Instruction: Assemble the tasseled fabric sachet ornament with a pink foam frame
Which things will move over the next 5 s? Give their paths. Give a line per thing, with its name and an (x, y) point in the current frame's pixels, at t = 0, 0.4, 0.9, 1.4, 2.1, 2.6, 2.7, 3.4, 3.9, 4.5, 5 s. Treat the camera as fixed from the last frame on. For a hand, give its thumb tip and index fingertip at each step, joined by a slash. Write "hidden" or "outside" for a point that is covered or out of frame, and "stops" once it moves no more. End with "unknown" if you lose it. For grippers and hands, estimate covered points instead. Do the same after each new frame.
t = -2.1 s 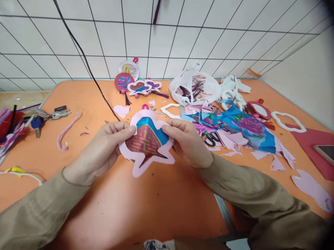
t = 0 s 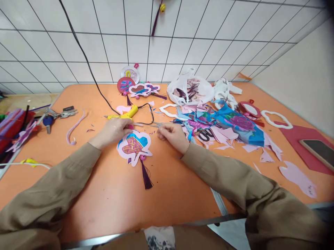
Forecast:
left hand: (133, 129)/(132, 131) (134, 127)/(134, 124) (132, 156)/(135, 154) (134, 157)/(136, 151) (129, 141)/(127, 146) (134, 158)/(134, 156) (134, 158)/(134, 156) (139, 152)/(137, 154) (139, 152)/(135, 156) (128, 152)/(132, 155) (132, 152)/(132, 156)
right hand: (158, 129)/(159, 135) (156, 139)/(153, 138) (148, 160)/(143, 157) (148, 155)/(144, 155) (144, 153)/(143, 155) (150, 150)/(145, 154) (153, 148)/(146, 152) (154, 148)/(146, 149) (155, 149)/(150, 155) (150, 148)/(147, 152) (152, 146)/(147, 148)

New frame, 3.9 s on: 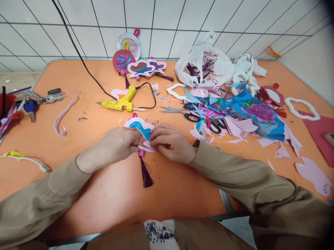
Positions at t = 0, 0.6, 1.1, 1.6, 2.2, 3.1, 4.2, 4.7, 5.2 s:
left hand: (139, 145)/(135, 149) (126, 145)/(130, 148) (131, 144)/(131, 149) (142, 143)/(133, 148) (140, 140)/(134, 145) (134, 144)/(134, 147) (138, 143)/(132, 146) stops
right hand: (158, 142)/(151, 149) (151, 141)/(148, 145) (154, 138)/(148, 141) (156, 135)/(148, 134) (150, 145)/(146, 143) (147, 149)/(144, 150) (157, 135)/(148, 137) (160, 140)/(144, 133) (159, 145)/(142, 138)

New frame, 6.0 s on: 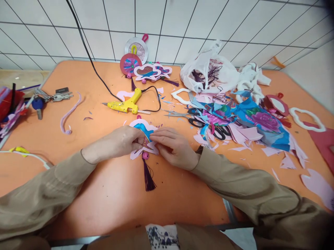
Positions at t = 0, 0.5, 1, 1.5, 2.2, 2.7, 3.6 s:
left hand: (141, 145)/(140, 149) (131, 125)/(128, 130) (136, 131)/(136, 135) (143, 148)/(158, 136) (146, 149)/(154, 149) (147, 149)/(154, 149) (145, 150)/(155, 152)
right hand: (159, 144)/(149, 141) (156, 144)/(149, 144) (156, 144)/(149, 144) (160, 142)/(151, 143) (167, 134)/(160, 135) (165, 135)/(155, 134) unknown

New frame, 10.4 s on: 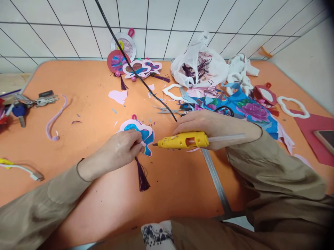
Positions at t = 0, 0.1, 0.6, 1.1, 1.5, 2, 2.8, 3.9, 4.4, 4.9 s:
yellow hot glue gun: (185, 140) (184, 141) (171, 148) (170, 148) (169, 147) (172, 150) hidden (176, 130) (169, 120) (166, 120)
left hand: (143, 143)/(139, 150) (143, 142)/(140, 150) (141, 142)/(140, 151) (141, 142)/(140, 151) (140, 142)/(140, 151) (141, 142)/(139, 150) (142, 143)/(139, 150) (142, 144)/(140, 150) (144, 145)/(137, 149) (146, 149)/(137, 150)
right hand: (187, 145)/(177, 142) (185, 144)/(178, 143) (168, 148)/(181, 149) (167, 152)/(183, 150) (166, 153)/(181, 150) (166, 156)/(183, 151) unknown

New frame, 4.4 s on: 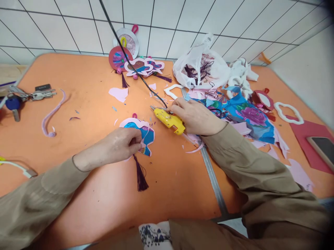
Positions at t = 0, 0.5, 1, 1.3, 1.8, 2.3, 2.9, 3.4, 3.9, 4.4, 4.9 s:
left hand: (143, 144)/(137, 148) (146, 149)/(137, 150) (143, 151)/(137, 152) (142, 151)/(138, 151) (142, 152)/(139, 152) (143, 152)/(140, 152) (142, 151)/(139, 152) (142, 151)/(139, 153) (141, 150)/(140, 151) (145, 150)/(139, 149) (144, 150)/(140, 149)
right hand: (175, 121)/(167, 112) (178, 120)/(162, 116) (159, 135)/(146, 137) (159, 135)/(151, 139) (157, 137)/(150, 137) (156, 137)/(151, 141) (152, 136)/(153, 140) (151, 138)/(153, 140) (148, 149)/(151, 150) (148, 149)/(151, 150) (154, 146)/(151, 150)

